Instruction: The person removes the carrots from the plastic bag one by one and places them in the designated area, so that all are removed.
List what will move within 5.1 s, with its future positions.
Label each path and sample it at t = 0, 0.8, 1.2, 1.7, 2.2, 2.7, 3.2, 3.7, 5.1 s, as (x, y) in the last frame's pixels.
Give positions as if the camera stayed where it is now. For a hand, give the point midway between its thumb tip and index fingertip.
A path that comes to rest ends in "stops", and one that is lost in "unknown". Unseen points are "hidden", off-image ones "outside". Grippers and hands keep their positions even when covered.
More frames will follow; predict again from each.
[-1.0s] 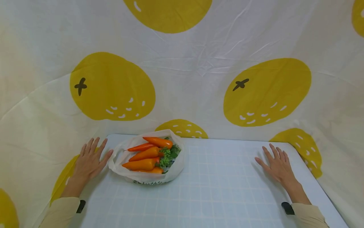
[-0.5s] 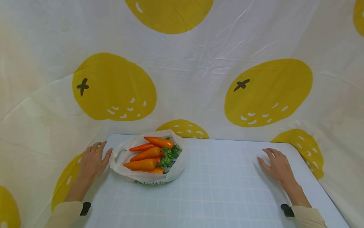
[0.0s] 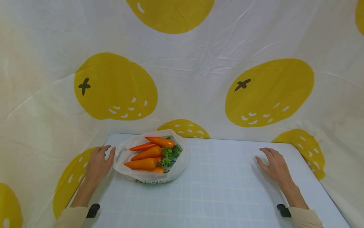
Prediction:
left hand: (109, 150) (120, 163) (131, 171) (140, 178) (143, 181) (144, 188) (144, 189) (144, 189) (122, 170)
right hand: (260, 156) (249, 156) (242, 156) (230, 157) (219, 156) (208, 155) (192, 151) (177, 151) (141, 161)

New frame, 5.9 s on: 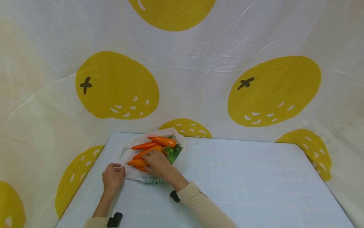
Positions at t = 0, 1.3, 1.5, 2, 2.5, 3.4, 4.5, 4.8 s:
orange carrot with frilly leaves: (142, 163) (152, 140) (158, 141) (175, 136) (192, 138) (201, 150) (201, 155) (201, 155)
right hand: (140, 164) (151, 146) (155, 142) (175, 137) (191, 139) (202, 151) (200, 156) (200, 156)

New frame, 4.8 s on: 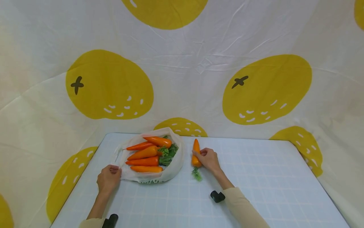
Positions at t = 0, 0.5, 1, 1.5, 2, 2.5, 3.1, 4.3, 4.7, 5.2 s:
right hand: (196, 155) (198, 153) (195, 145) (183, 139) (166, 138) (150, 142) (141, 148) (141, 158) (140, 157) (143, 154)

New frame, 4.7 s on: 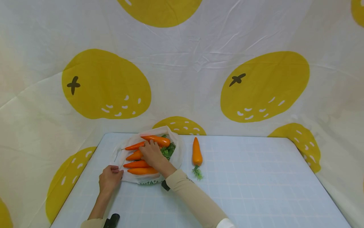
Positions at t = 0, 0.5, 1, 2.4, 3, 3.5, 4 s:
orange carrot with frilly leaves: (140, 155) (140, 154) (138, 147) (175, 134) (192, 137) (203, 142) (209, 150)
right hand: (139, 156) (141, 154) (140, 151) (173, 135) (191, 137) (203, 143) (210, 151)

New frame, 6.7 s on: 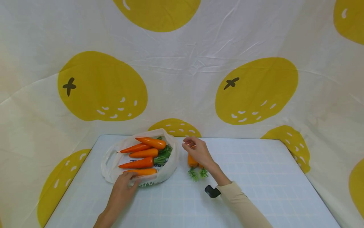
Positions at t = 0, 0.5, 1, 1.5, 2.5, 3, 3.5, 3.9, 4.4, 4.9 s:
orange carrot with flat leaves: (141, 172) (141, 172) (141, 172) (141, 172) (139, 174) (138, 174) (140, 164) (145, 158) (151, 149) (163, 144)
left hand: (138, 180) (147, 187) (149, 192) (149, 194) (144, 193) stops
right hand: (182, 144) (166, 147) (151, 155) (141, 164) (136, 176) (134, 176) (138, 168) (142, 160) (148, 148) (162, 143)

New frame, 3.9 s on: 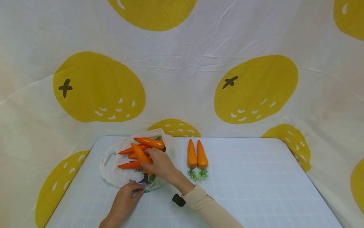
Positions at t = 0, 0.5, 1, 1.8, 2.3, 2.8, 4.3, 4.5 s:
orange carrot with flat leaves: (143, 160) (150, 150) (161, 145) (179, 139) (191, 138) (201, 140) (211, 153) (210, 155)
left hand: (142, 194) (142, 194) (141, 193) (120, 175) (111, 173) (111, 175) stops
right hand: (140, 161) (147, 149) (160, 144) (179, 140) (191, 139) (202, 139) (212, 152) (211, 154)

